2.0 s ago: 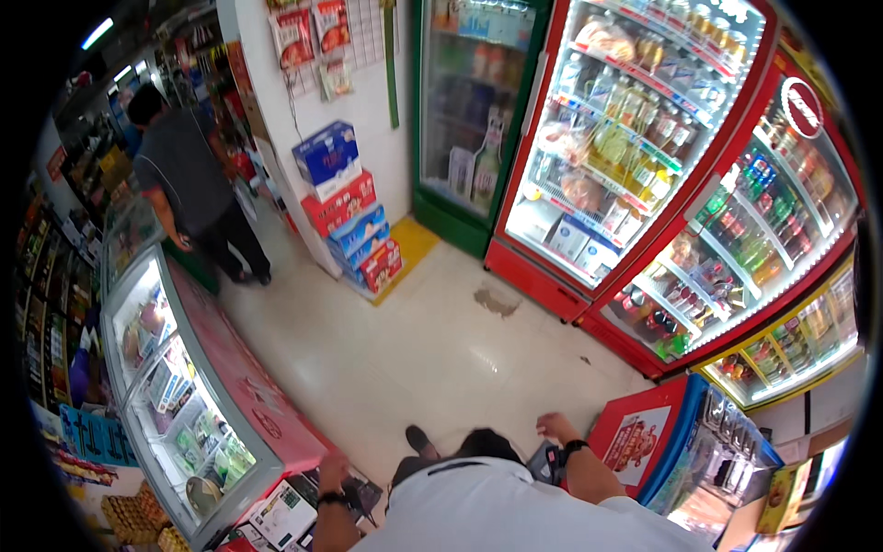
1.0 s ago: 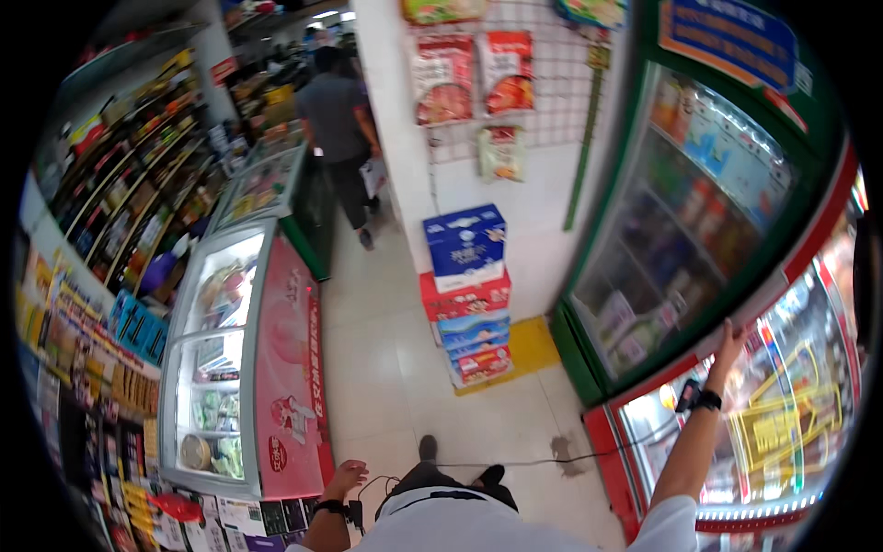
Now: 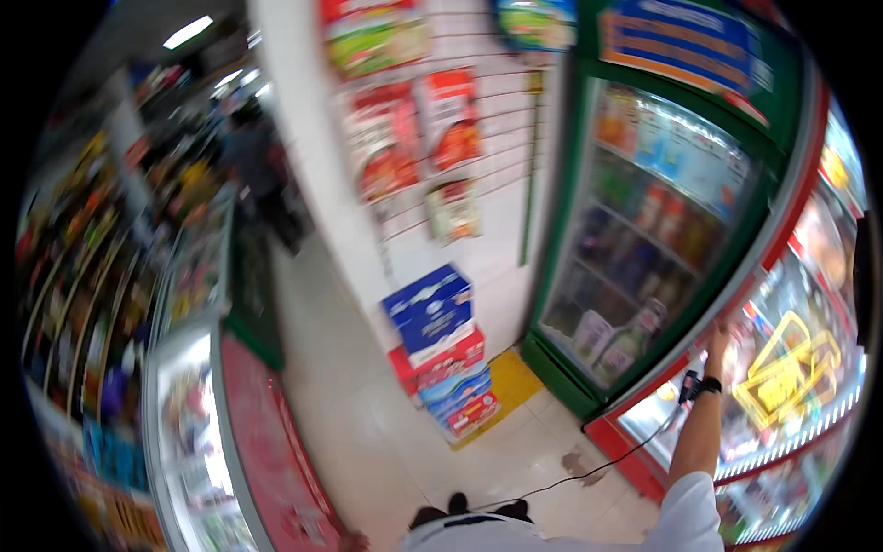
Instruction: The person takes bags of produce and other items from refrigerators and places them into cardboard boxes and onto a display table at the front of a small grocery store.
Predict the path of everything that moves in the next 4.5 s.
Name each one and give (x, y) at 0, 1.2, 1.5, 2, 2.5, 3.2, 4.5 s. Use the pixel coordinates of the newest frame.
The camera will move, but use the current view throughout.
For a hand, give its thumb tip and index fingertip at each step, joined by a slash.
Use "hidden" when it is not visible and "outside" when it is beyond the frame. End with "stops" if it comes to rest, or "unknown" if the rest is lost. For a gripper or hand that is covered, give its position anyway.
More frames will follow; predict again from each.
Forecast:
glass fridge door with yellow bottle logo: (782, 373) (779, 497) (773, 513) stops
clear plastic bag of peaches: (820, 246) (820, 246) (820, 246) (820, 246) (797, 238) (801, 229) (638, 384)
left hand: (356, 530)/(359, 531) (549, 397)/(547, 400) (583, 373)/(583, 375) (603, 361)/(604, 364) (626, 327)/(627, 331) (615, 360)/(614, 363) (641, 393)/(641, 392)
right hand: (715, 321)/(717, 319) outside outside (732, 411)/(735, 410) (811, 217)/(819, 224) (825, 215)/(823, 217) (720, 342)/(722, 322)

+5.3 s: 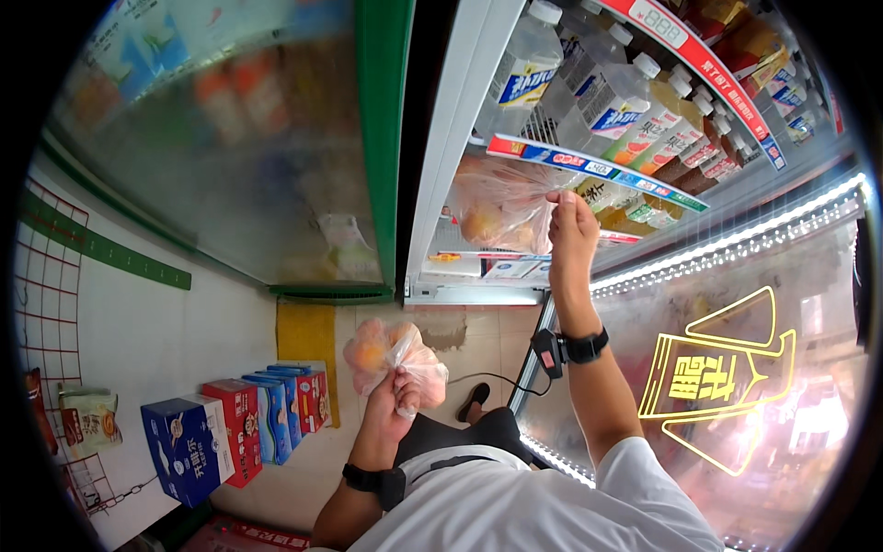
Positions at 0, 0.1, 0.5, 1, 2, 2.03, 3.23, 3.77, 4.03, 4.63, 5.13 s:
clear plastic bag of peaches: (393, 360) (394, 362) (404, 373) (405, 392) (327, 402) (326, 402) (338, 371) hidden hidden hidden (347, 370)
clear plastic bag of peaches: (499, 203) (499, 225) (465, 332) (459, 336) (390, 387) (390, 387) (371, 377) (389, 350) (389, 352) (380, 357) (381, 364)
clear plastic bag of peaches: (507, 213) (507, 213) (507, 213) (507, 213) (504, 204) (503, 202) (452, 376) (456, 362) stops
knotted plastic bag of orange fruit: hidden hidden hidden hidden hidden hidden (493, 159) (493, 159) (493, 159) (505, 169) (502, 201)
left hand: (393, 368)/(399, 373) (397, 366)/(404, 371) (425, 384)/(431, 389) (438, 381)/(442, 385) (354, 411)/(352, 419) (353, 413)/(351, 420) (329, 409)/(332, 412) (354, 387)/(356, 390) (355, 389)/(354, 393) (350, 401)/(353, 405) (356, 407)/(360, 412)
right hand: (569, 195)/(547, 202) (568, 217)/(547, 222) (500, 331)/(494, 333) (466, 411)/(461, 399) (544, 211)/(540, 207) (544, 211)/(539, 207) (460, 379)/(460, 382) (463, 369)/(464, 371) (486, 281)/(482, 277) (534, 215)/(539, 208) (539, 204)/(544, 197)

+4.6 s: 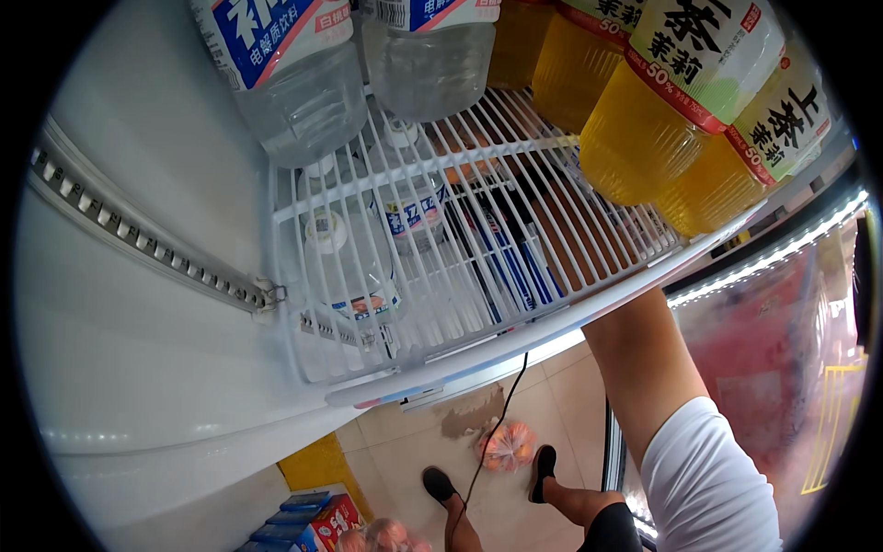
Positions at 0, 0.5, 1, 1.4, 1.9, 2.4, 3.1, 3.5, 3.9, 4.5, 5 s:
glass fridge door with yellow bottle logo: (807, 414) (807, 414) (807, 414) (807, 414) (807, 414) hidden (455, 128) stops
clear plastic bag of peaches: hidden outside outside outside outside hidden hidden outside (796, 485) (802, 484) (817, 448)
clear plastic bag of peaches: (389, 538) outside outside outside outside outside hidden outside hidden hidden hidden
knotted plastic bag of orange fruit: (476, 168) (495, 225) (541, 294) (576, 419) outside outside outside outside hidden hidden hidden
right hand: (553, 227)/(556, 212) (569, 208)/(570, 191) (622, 223)/(613, 197) (660, 409)/(631, 402) outside unknown

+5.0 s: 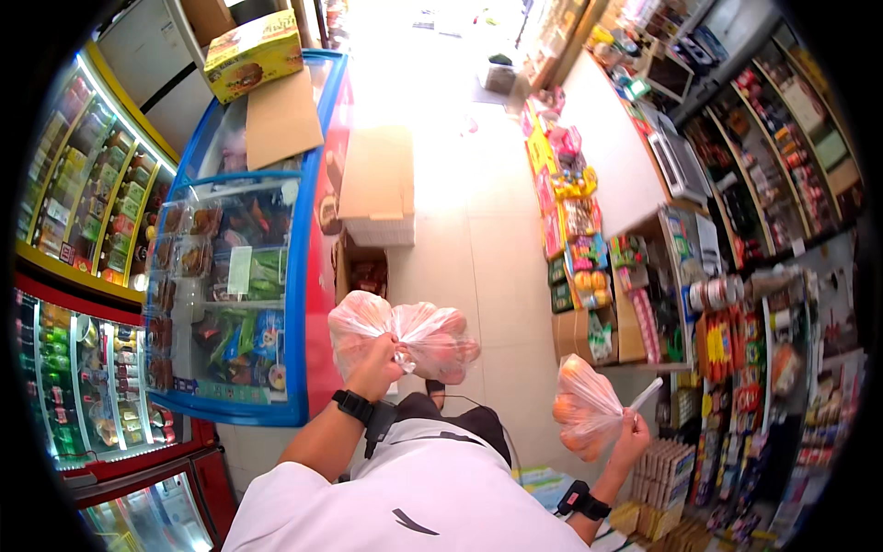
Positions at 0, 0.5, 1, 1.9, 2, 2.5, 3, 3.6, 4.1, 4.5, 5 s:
clear plastic bag of peaches: (360, 328) (367, 210) (370, 141) (362, 143) stops
clear plastic bag of peaches: (437, 341) (428, 209) (416, 134) (397, 141) stops
knotted plastic bag of orange fruit: (586, 407) (560, 205) (499, 104) (439, 103) (438, 107) (400, 142) (360, 184) (366, 179) stops
left hand: (397, 342)/(395, 343) (393, 197)/(392, 199) (393, 125)/(398, 123) (379, 138)/(384, 141) (378, 139)/(385, 141) (400, 190)/(405, 191) (460, 226)/(464, 229) (523, 275)/(525, 267) (521, 455)/(524, 446) (507, 525)/(504, 524) outside
right hand: (631, 413)/(627, 411) (583, 176)/(583, 180) (515, 72)/(514, 76) (443, 77)/(448, 80) (442, 82)/(445, 85) (399, 112)/(401, 115) (362, 154)/(363, 154) (402, 177)/(403, 178) (337, 401)/(335, 397) (250, 450)/(239, 437) (231, 444)/(229, 428)

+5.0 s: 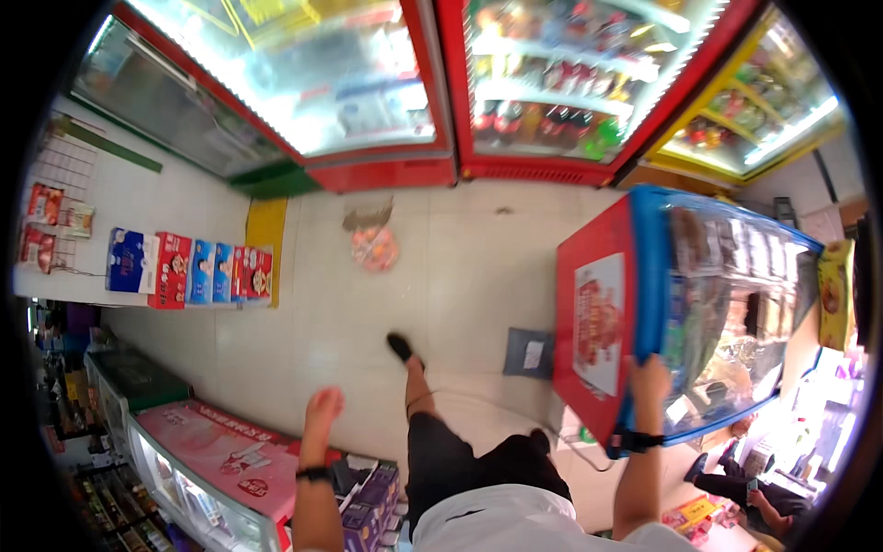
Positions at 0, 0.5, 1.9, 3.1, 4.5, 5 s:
clear plastic bag of peaches: (374, 247) (374, 247) (492, 369) (662, 482) (728, 412) (728, 412)
left hand: (337, 390)/(341, 391) (358, 252)/(348, 251) (509, 455)/(496, 453) (718, 420)/(710, 430) (680, 459)/(674, 461) (503, 528)/(493, 524)
right hand: (633, 360)/(654, 363) (669, 371)/(685, 379) (519, 449)/(526, 436) (691, 505)/(687, 505) (681, 491)/(674, 499) (621, 516)/(619, 520)

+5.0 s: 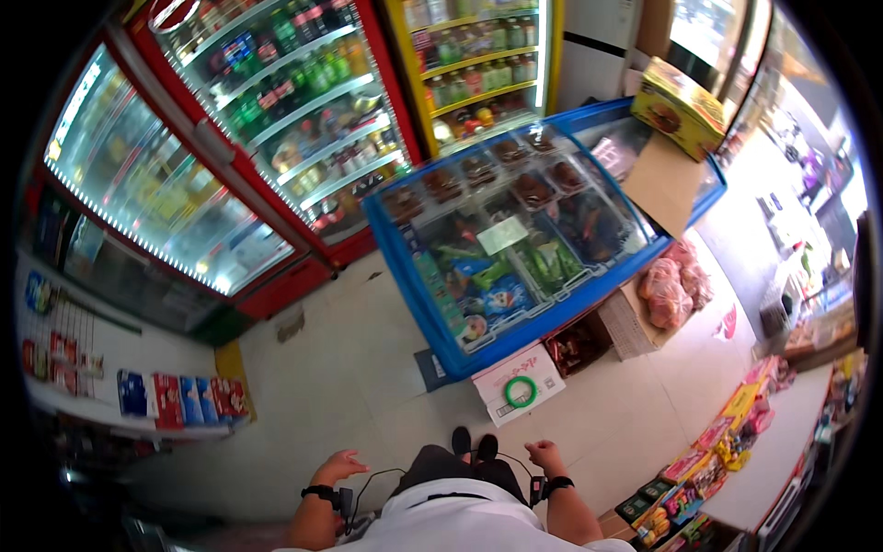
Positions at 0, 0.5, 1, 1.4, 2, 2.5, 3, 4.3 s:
red-framed glass cola fridge door: (290, 103) (290, 103) (290, 103) (280, 94) (275, 90) (274, 78) (266, 76) (214, 63)
left hand: (364, 465)/(360, 466) (322, 492)/(328, 496) (232, 432)/(238, 431) (209, 395)/(217, 400) (189, 291)/(195, 297) (200, 263)/(206, 267) (202, 239)/(206, 238) (201, 97)/(203, 103)
right hand: (529, 445)/(533, 451) (461, 443)/(460, 439) (284, 313)/(291, 311) (204, 194)/(218, 176) (199, 158)/(211, 140) (209, 157)/(221, 143) (227, 176)/(234, 170) (218, 74)/(233, 74)

